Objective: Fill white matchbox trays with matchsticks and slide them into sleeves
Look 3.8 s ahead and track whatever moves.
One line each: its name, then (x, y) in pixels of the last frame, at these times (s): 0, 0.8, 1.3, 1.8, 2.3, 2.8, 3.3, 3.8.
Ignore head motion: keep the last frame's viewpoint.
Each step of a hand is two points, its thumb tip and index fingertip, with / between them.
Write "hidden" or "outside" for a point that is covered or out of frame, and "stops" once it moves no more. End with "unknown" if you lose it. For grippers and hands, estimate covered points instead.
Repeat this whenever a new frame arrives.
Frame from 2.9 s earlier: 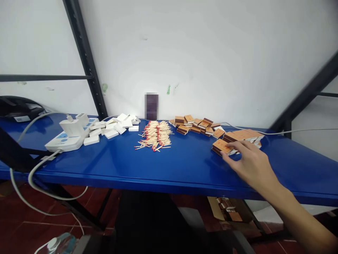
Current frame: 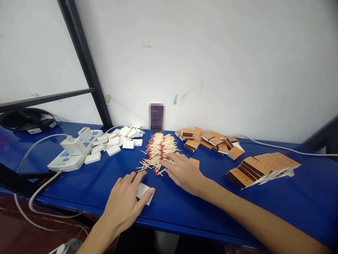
left hand: (149, 186)/(147, 174) (144, 169)/(148, 160) (144, 169)/(150, 163) (138, 173)/(147, 166) (137, 175)/(144, 163) (138, 173)/(145, 165) (137, 165)/(144, 163) (137, 166)/(146, 168)
right hand: (167, 169)/(160, 164) (159, 171)/(156, 169) (151, 175)/(151, 173) (150, 176)/(150, 176) (151, 179)/(143, 172) (150, 179)/(145, 178) (158, 175)/(153, 169) (160, 175)/(155, 166)

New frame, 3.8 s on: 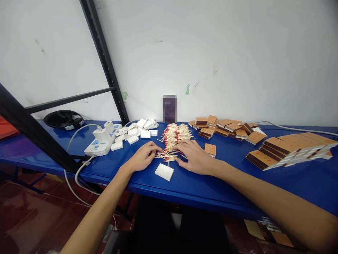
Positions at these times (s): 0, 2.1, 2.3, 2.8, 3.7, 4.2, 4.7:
left hand: (156, 150)/(164, 153) (154, 148)/(163, 152) (155, 148)/(162, 152) (155, 152)/(159, 153) (155, 161)/(155, 161) (153, 161)/(156, 164) (155, 164)/(158, 168)
right hand: (177, 158)/(172, 151) (177, 214)/(161, 208) (173, 161)/(165, 160) (164, 160)/(158, 160) (179, 160)/(177, 157) (174, 159)/(173, 159) (188, 158)/(184, 149)

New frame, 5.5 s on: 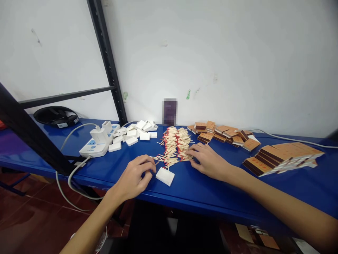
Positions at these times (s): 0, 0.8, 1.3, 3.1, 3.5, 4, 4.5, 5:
white matchbox tray: (165, 176) (165, 176) (165, 176) (165, 176) (168, 185) (170, 186) (171, 182) (170, 182)
left hand: (149, 170)/(156, 175) (183, 230)/(188, 235) (161, 176)/(163, 180) unknown
right hand: (191, 159)/(186, 157) (188, 150)/(185, 151) (184, 147)/(184, 149) (190, 147)/(192, 151) (182, 166)/(180, 168) (173, 167)/(170, 168) (174, 166)/(175, 169) (174, 169)/(176, 171)

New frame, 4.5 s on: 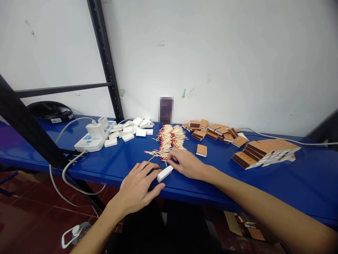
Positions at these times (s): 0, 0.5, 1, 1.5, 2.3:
left hand: (162, 183)/(163, 173) (159, 182)/(166, 172) (156, 187)/(166, 174) (161, 182)/(163, 165) (161, 181)/(165, 165)

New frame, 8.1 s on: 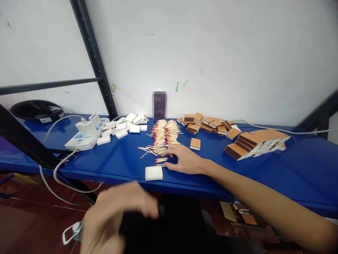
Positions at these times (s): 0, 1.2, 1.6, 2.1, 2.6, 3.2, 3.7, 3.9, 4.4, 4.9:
small bunch of red-tipped matchsticks: (162, 162) (165, 161) (163, 162) (158, 158) (153, 171) stops
left hand: (138, 224)/(155, 201) (157, 185)/(153, 171) (156, 185)/(154, 171) (158, 179)/(153, 168) (158, 179)/(151, 170) (157, 180)/(152, 171) stops
right hand: (164, 164)/(161, 158) (168, 164)/(168, 162) (169, 164)/(168, 163) (165, 162)/(164, 161) (158, 171)/(164, 173) (166, 152)/(169, 154) (165, 157)/(166, 156) (162, 158)/(165, 158) (166, 158)/(167, 158) (170, 159)/(170, 159)

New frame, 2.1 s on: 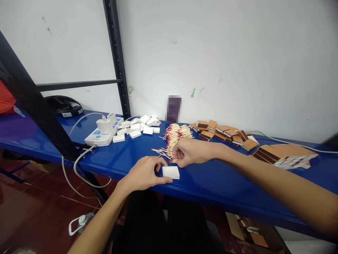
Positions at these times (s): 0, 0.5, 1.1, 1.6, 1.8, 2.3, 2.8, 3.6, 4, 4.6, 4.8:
small bunch of red-tipped matchsticks: (174, 161) (169, 173) (170, 175) (169, 175) (169, 176) (169, 176) (169, 175) (168, 173) (168, 174) (168, 173) (166, 171)
few red-tipped matchsticks: hidden hidden hidden hidden hidden (174, 161) (176, 161) (172, 167) (169, 173) (168, 171) hidden
few red-tipped matchsticks: hidden hidden hidden hidden hidden hidden hidden hidden (173, 158) (174, 156) (170, 168)
right hand: (181, 165)/(180, 165) (173, 173)/(180, 176) (180, 156)/(182, 158) (180, 161)/(181, 160) (177, 161)/(179, 162) (180, 162)/(182, 162) (185, 163)/(184, 163) (181, 172)/(179, 170) (181, 160)/(177, 161) (181, 160)/(180, 161) (179, 168)/(178, 168)

